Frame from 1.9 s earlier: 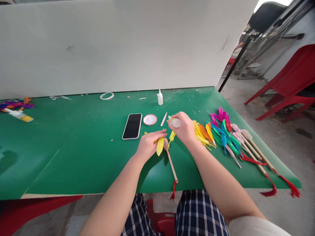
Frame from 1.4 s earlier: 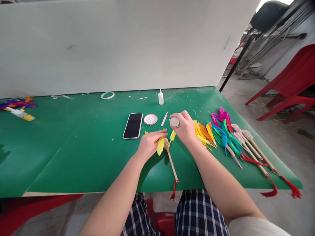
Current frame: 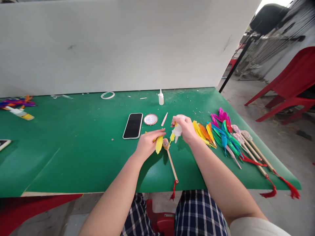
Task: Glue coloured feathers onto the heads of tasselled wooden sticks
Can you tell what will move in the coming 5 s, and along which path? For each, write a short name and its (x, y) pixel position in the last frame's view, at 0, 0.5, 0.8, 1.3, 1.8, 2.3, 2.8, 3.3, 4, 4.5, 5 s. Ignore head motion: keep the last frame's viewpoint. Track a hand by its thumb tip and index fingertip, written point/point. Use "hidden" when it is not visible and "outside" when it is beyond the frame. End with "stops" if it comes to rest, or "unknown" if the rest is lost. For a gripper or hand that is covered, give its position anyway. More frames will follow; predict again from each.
white glue bottle with yellow label: (178, 129) (174, 124) (172, 124) (172, 126) (176, 126) (177, 123) (176, 122) (175, 124) (174, 123) (174, 124) (182, 117)
right hand: (173, 117)/(174, 123) (175, 121)/(170, 112) (171, 121)/(167, 114) (168, 123)/(167, 117) (167, 123)/(171, 119) (167, 122)/(169, 117) (169, 124)/(167, 112) (166, 123)/(167, 116) (175, 116)/(171, 115) (187, 109)/(167, 112) (177, 114)/(174, 110)

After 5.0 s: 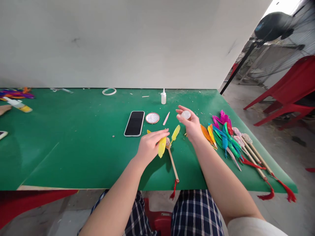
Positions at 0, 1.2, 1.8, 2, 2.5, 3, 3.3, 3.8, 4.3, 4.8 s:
white glue bottle with yellow label: (186, 117) (181, 120) (198, 118) (194, 120) (190, 120) stops
yellow feather: (162, 147) (165, 153) (166, 159) stops
left hand: (164, 138)/(171, 134) (171, 147)/(179, 141) (175, 148)/(179, 143) (175, 149)/(181, 144) stops
right hand: (181, 113)/(178, 109) (190, 109)/(175, 108) (210, 106)/(191, 114) (206, 109)/(188, 117) (203, 109)/(185, 119) (200, 111)/(184, 119) (200, 110)/(183, 118) (198, 111)/(181, 117) stops

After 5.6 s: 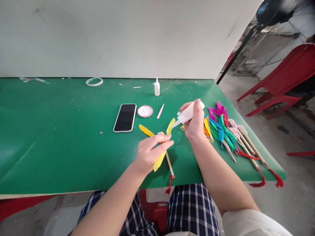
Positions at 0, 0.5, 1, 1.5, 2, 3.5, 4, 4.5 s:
right hand: (199, 101)/(182, 110) (191, 110)/(181, 116) (192, 108)/(181, 115) (192, 109)/(181, 115) (201, 105)/(184, 113) (198, 104)/(182, 112) stops

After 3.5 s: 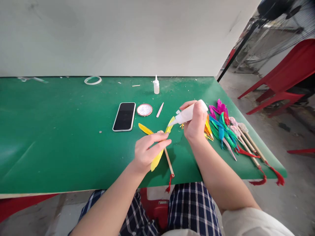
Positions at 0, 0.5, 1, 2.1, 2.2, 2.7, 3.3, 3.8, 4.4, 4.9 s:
white glue bottle with yellow label: (188, 114) (188, 114) (187, 114) (183, 102) (182, 103) (180, 108) (177, 111) stops
yellow feather: (157, 159) (156, 157) (155, 155) (129, 117) (131, 114) (145, 121) (148, 125) (148, 128) stops
left hand: (166, 144)/(173, 142) (164, 143)/(172, 141) (165, 142)/(172, 141) (136, 115)/(141, 111) (138, 112)/(142, 112) (145, 117)/(145, 116) (148, 122)/(143, 110) (149, 123)/(145, 112) (149, 124)/(147, 114) (148, 125)/(147, 115)
right hand: (198, 102)/(181, 110) (197, 103)/(181, 111) (196, 102)/(180, 110) (181, 103)/(185, 98) (181, 104)/(182, 99) (175, 111)/(181, 103) (175, 121)/(180, 107) (164, 146)/(163, 138) stops

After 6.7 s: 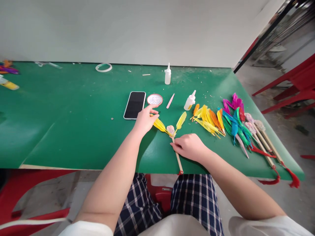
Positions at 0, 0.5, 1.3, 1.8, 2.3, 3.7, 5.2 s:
left hand: (158, 115)/(159, 106) (160, 116)/(159, 110) (161, 120)/(160, 114) (161, 121)/(160, 115) stops
right hand: (173, 144)/(180, 149) (175, 141)/(172, 135) (173, 140)/(174, 138) (173, 139)/(173, 138) (173, 139)/(173, 138) (173, 139)/(173, 140) (172, 140)/(173, 141)

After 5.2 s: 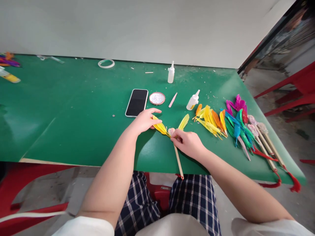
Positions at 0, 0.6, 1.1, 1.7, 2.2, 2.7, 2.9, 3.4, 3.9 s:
left hand: (163, 122)/(162, 113) (163, 121)/(162, 113) (162, 121)/(162, 113) (158, 113)/(158, 109) (161, 120)/(161, 113) (155, 111)/(154, 106) (160, 117)/(160, 110) (154, 110)/(155, 105) (157, 117)/(160, 109)
right hand: (174, 139)/(175, 140) (178, 135)/(174, 134) (178, 138)/(171, 140) stops

